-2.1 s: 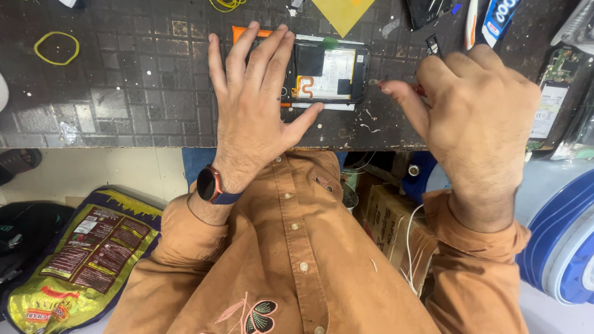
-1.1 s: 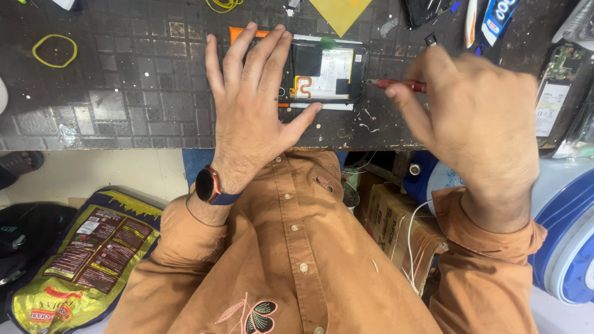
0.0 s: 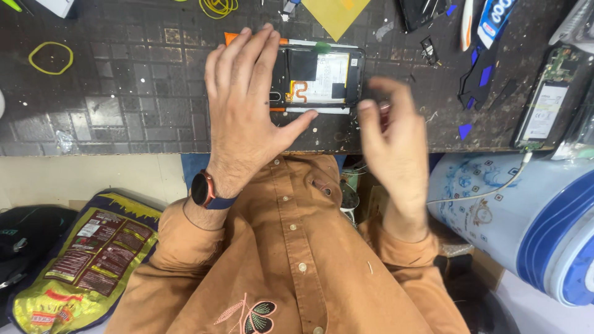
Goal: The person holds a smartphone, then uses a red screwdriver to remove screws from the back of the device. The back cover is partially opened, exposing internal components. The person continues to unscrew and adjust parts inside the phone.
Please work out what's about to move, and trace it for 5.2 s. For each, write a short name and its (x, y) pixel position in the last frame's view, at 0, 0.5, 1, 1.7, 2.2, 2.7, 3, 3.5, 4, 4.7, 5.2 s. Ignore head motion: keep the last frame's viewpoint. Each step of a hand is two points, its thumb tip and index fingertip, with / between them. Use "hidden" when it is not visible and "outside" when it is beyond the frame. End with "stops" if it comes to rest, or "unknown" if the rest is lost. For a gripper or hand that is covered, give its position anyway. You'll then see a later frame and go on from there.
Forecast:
red precision screwdriver: (384, 111) (394, 104) (479, 103) (468, 99) (450, 107) (451, 105) (458, 108) (393, 87) (392, 86) (362, 90) (353, 91)
right hand: (369, 97)/(380, 75) (386, 109)/(385, 94) (471, 89)/(470, 85) (457, 100)/(455, 91) (448, 105)/(461, 100) (449, 102)/(458, 98) (461, 108)/(482, 105) (375, 83)/(431, 65) (371, 83)/(428, 67) (354, 90)/(363, 85) (352, 97)/(394, 93)

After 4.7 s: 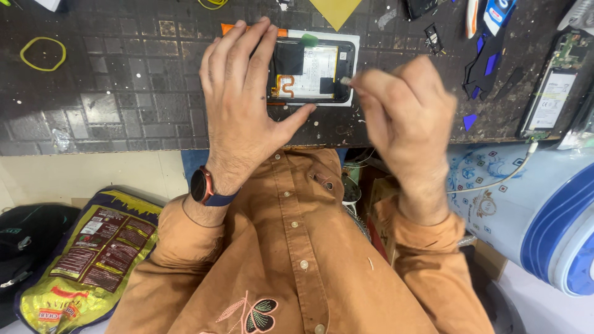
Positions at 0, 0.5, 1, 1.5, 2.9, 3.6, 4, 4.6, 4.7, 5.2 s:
red precision screwdriver: (364, 83) (354, 85) (370, 78) (373, 80) (370, 73) (480, 92) (481, 88) (483, 91) (465, 84) (407, 51)
right hand: (355, 83)/(364, 78) (353, 91)/(397, 85) (360, 85)/(405, 73) (365, 92)/(396, 65) (353, 77)/(384, 48) (468, 80)/(526, 95) (467, 75)/(530, 83) (463, 71)/(535, 86) (442, 72)/(520, 77) (384, 45)/(452, 24)

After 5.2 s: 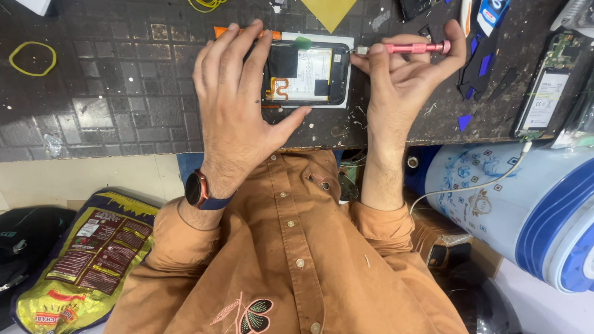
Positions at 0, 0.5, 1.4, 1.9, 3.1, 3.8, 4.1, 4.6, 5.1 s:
red precision screwdriver: (405, 48) (402, 49) (380, 68) (384, 47) (383, 39) (368, 50) (402, 70) (512, 44) (493, 7)
right hand: (381, 42)/(451, 20) (379, 46)/(445, 23) (358, 58)/(407, 56) (366, 45)/(385, 33) (369, 41)/(403, 16) (355, 46)/(381, 27) (374, 62)/(434, 51) (484, 15)/outside outside

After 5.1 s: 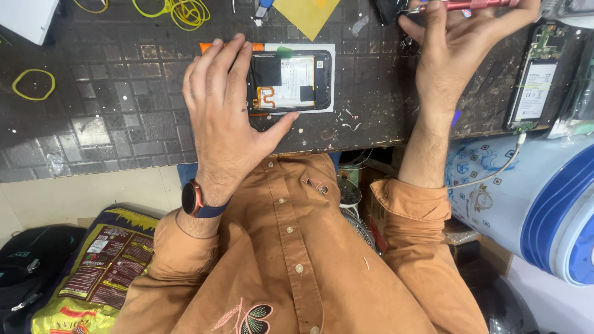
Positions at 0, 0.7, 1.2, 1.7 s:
red precision screwdriver: (466, 4) (488, 13) (497, 12) (386, 47)
right hand: outside outside outside (349, 51)/(440, 21)

